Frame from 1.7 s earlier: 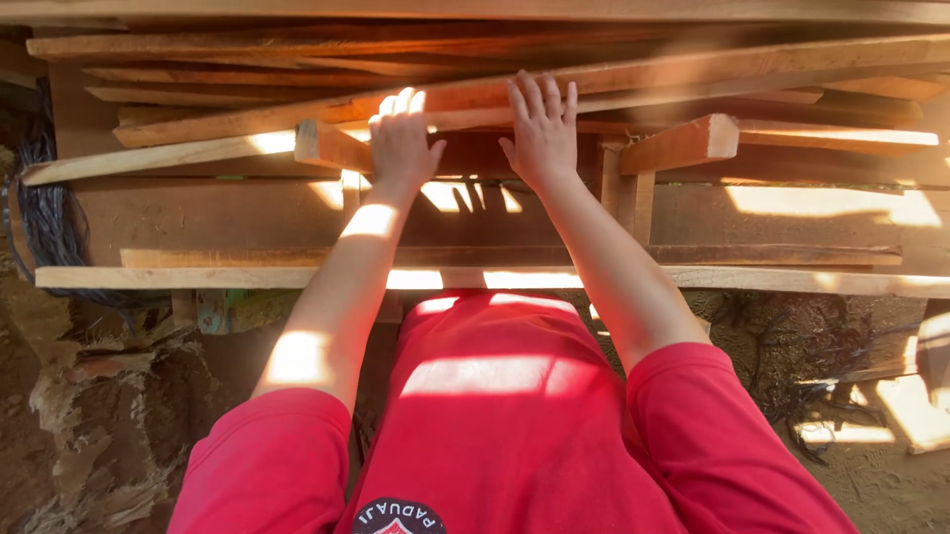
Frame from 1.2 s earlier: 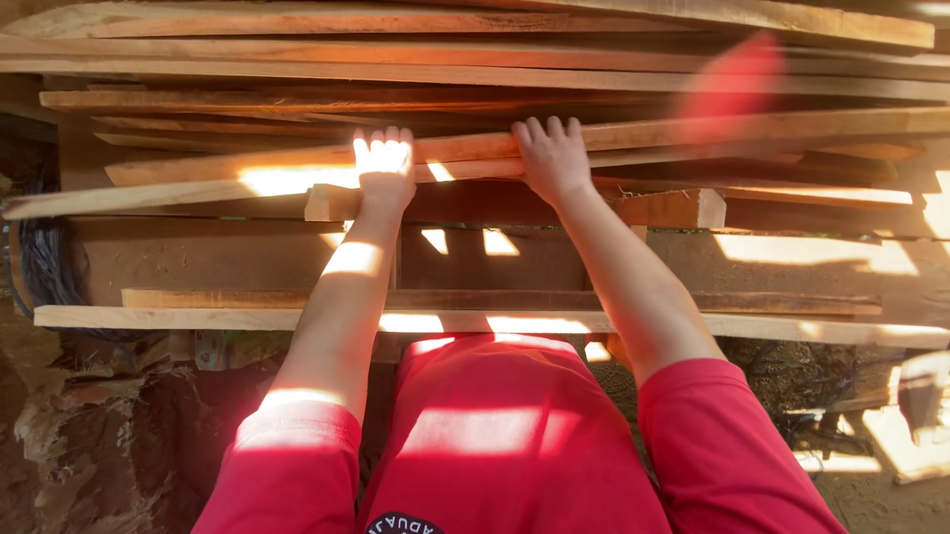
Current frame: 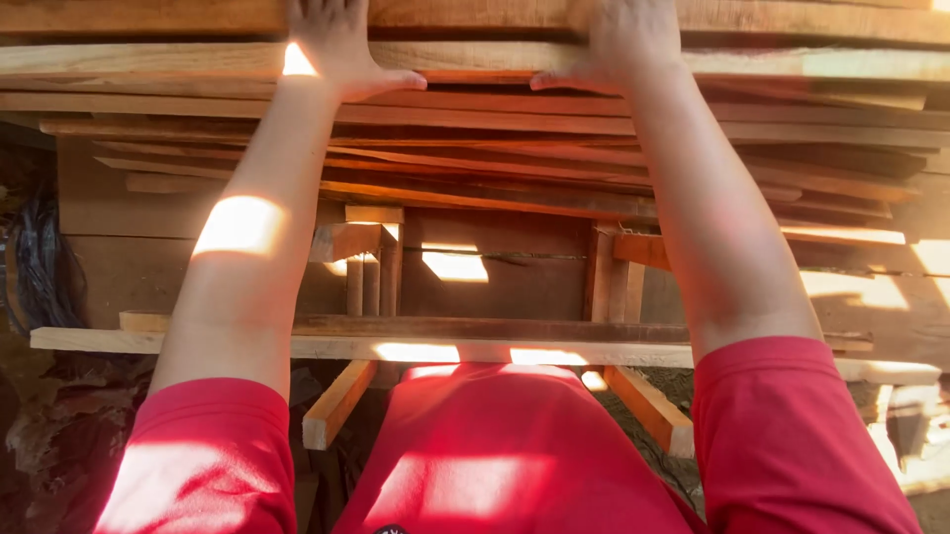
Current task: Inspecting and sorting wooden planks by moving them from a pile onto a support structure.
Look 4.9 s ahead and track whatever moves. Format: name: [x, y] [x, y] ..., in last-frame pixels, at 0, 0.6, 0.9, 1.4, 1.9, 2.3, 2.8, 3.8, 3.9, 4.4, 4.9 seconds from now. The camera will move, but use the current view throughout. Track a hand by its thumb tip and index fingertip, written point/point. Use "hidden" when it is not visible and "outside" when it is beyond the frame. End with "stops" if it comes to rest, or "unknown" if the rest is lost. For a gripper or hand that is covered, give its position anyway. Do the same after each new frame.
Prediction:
orange-brown wooden plank with dark marks: [490, 15] [488, 40] [485, 45] [498, 173] [515, 332] [510, 308] [497, 282] [485, 300] [485, 311] [485, 352] [486, 352]
long pale wooden plank: [482, 59] [481, 74] [488, 83] [488, 83] hidden hidden hidden hidden hidden hidden hidden
left hand: [423, 87]/outside [437, 80]/outside [432, 66]/[402, 35] [461, 196]/[424, 130] [477, 347]/[448, 335] [475, 333]/[469, 298] [468, 300]/[461, 286] [491, 392]/[484, 354] [491, 393]/[480, 354] [478, 396]/[466, 338] [486, 397]/[481, 373]
right hand: [532, 91]/[591, 22] [534, 75]/[577, 27] [548, 67]/[576, 31] [561, 203]/[585, 162] [545, 342]/[582, 330] [540, 341]/[549, 306] [521, 301]/[520, 275] [494, 310]/[505, 294] [494, 319]/[504, 302] [500, 360]/[509, 345] [489, 367]/[504, 350]

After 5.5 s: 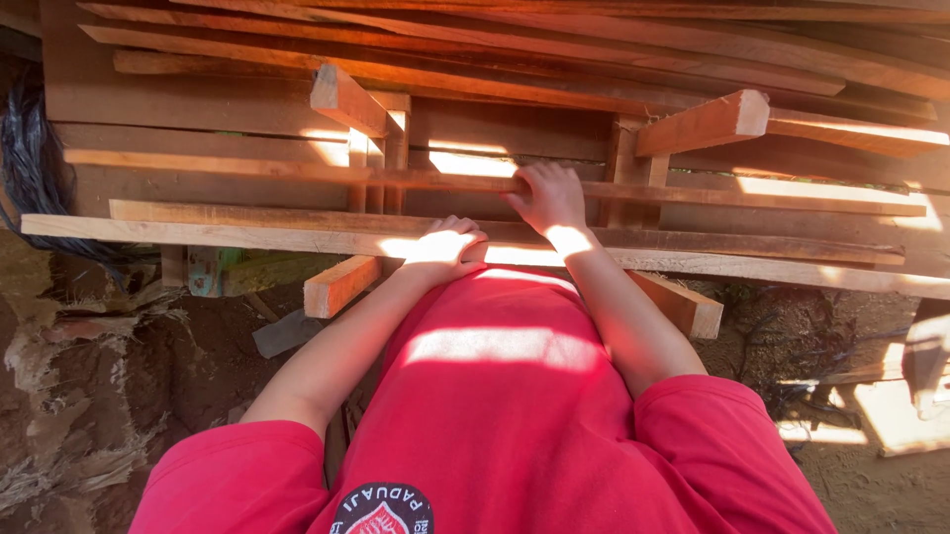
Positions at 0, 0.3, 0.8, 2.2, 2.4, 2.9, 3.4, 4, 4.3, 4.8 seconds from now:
orange-brown wooden plank with dark marks: [490, 182] [490, 199] [489, 204] [486, 201] [488, 207] [491, 211] [489, 203] [489, 203] [492, 204] [499, 209]
left hand: [482, 269]/[483, 241] [480, 267]/[483, 240] [479, 266]/[482, 239] [486, 268]/[486, 240] [489, 248]/[486, 222] [486, 225]/[462, 201] [485, 233]/[473, 200] [487, 255]/[481, 229] [478, 208]/[462, 195] [478, 189]/[462, 197]
right hand: [503, 201]/[515, 178] [500, 209]/[513, 192] [491, 222]/[512, 208] [502, 217]/[518, 197] [502, 220]/[514, 202] [500, 217]/[542, 220] [500, 215]/[540, 217] [499, 212]/[539, 215] [498, 212]/[538, 217] [498, 207]/[533, 209]

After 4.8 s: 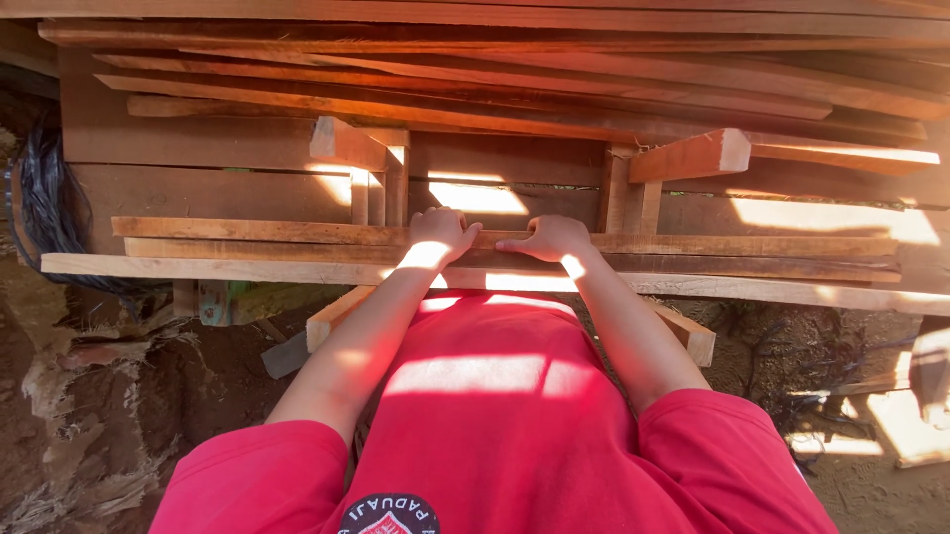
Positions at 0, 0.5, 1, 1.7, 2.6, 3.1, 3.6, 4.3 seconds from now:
long pale wooden plank: hidden outside outside [511, 152] [487, 193] [489, 208] [487, 239] [488, 267]
left hand: [477, 226]/[462, 234] outside outside [451, 170]/[446, 143] [469, 193]/[454, 190] [468, 214]/[453, 199] [463, 254]/[455, 227] [468, 280]/[459, 260]
right hand: [498, 247]/[531, 246] outside outside [572, 179]/[587, 158] [513, 192]/[518, 193] [508, 212]/[521, 204] [505, 256]/[518, 232] [506, 279]/[514, 263]

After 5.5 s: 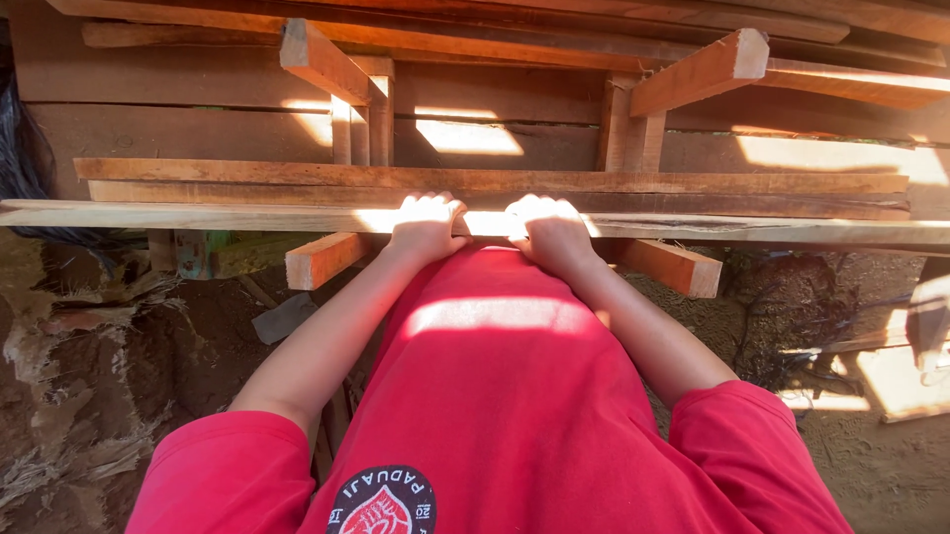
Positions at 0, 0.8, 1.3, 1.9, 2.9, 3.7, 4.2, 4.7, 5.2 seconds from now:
left hand: [467, 241]/[460, 213] [473, 245]/[465, 216] [467, 241]/[465, 213] [468, 241]/[465, 214] [470, 239]/[466, 211] [470, 235]/[468, 206] [467, 234]/[467, 205] [465, 234]/[465, 203] [478, 208]/[463, 204]
right hand: [504, 239]/[527, 225] [505, 240]/[527, 239] [509, 242]/[521, 216] [520, 245]/[527, 215] [521, 240]/[515, 204] [496, 184]/[510, 162] [487, 179]/[517, 179] [485, 179]/[513, 177] [485, 175]/[507, 169]

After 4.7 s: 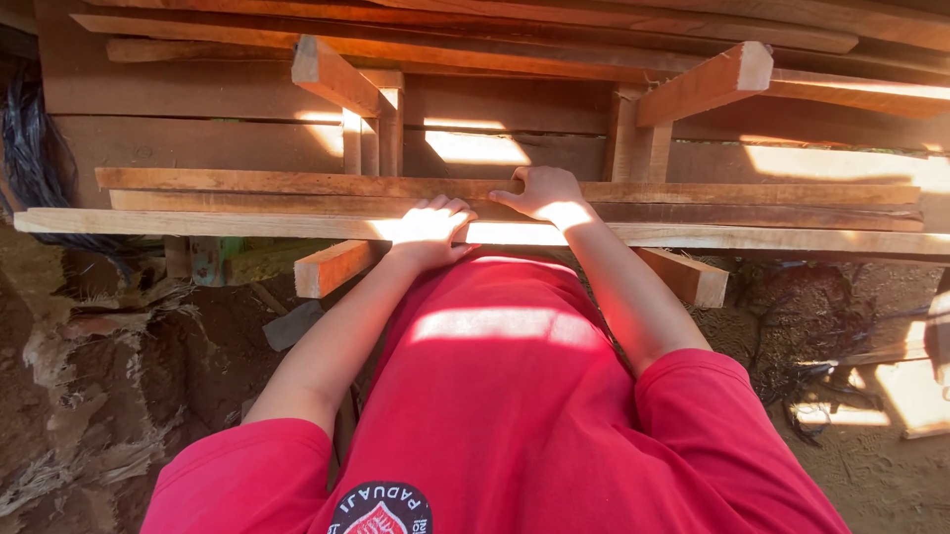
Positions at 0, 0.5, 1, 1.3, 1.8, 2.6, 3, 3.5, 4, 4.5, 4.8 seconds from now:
smooth reddish-brown wooden plank: [505, 58] [505, 58] [505, 58] [507, 49] outside [504, 122] [491, 131] [500, 135] [494, 165] [494, 171] [491, 177]
left hand: [471, 249]/[471, 219] [485, 224]/[470, 220] [437, 26]/[411, 52] [428, 16]/[412, 51] outside [407, 98]/[410, 97] [418, 93]/[421, 106] [464, 114]/[450, 128] [470, 179]/[459, 148] [469, 205]/[453, 175] [471, 208]/[453, 174]
right hand: [492, 195]/[519, 192] [492, 191]/[513, 184] [574, 25]/[574, 52] [582, 18]/[592, 58] outside [607, 103]/[596, 105] [576, 107]/[576, 125] [544, 102]/[537, 107] [506, 158]/[515, 150] [506, 182]/[520, 165] [509, 200]/[513, 168]

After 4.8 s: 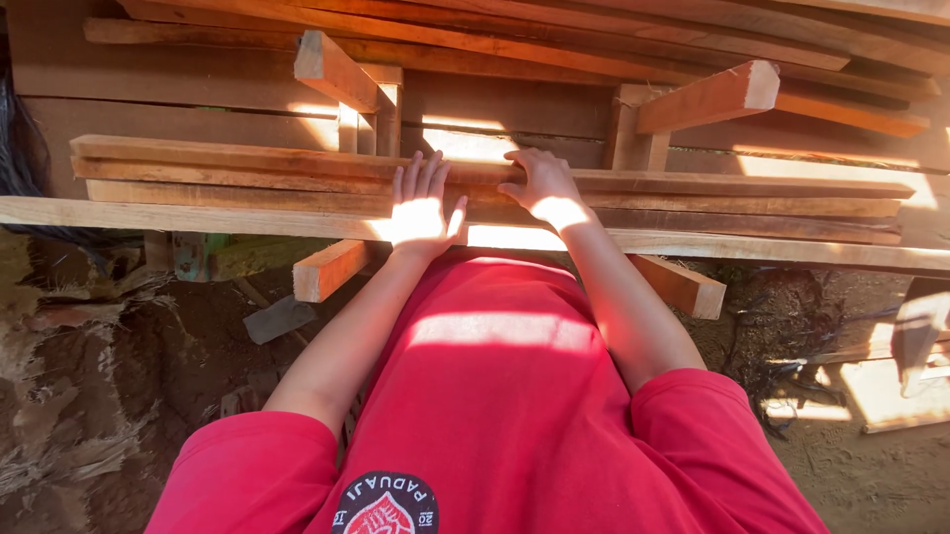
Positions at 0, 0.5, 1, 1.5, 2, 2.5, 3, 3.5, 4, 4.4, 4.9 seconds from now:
smooth reddish-brown wooden plank: [485, 172] [491, 197] [491, 215] [487, 215] [487, 215] [490, 206] [489, 200] [485, 208] [485, 202] [485, 214] [484, 213]
left hand: [465, 202]/[449, 166] [472, 222]/[460, 198] [463, 221]/[454, 206] [470, 222]/[463, 196] [476, 224]/[469, 208] [482, 217]/[480, 197] [477, 216]/[478, 189] [477, 219]/[473, 195] [473, 210]/[466, 186] [475, 226]/[467, 202] [472, 253]/[471, 199]
right hand: [503, 195]/[508, 163] [499, 222]/[499, 201] [498, 221]/[498, 206] [497, 224]/[503, 201] [499, 222]/[503, 204] [508, 221]/[512, 204] [502, 220]/[509, 193] [503, 221]/[510, 199] [500, 223]/[506, 197] [500, 224]/[503, 205] [495, 217]/[502, 204]

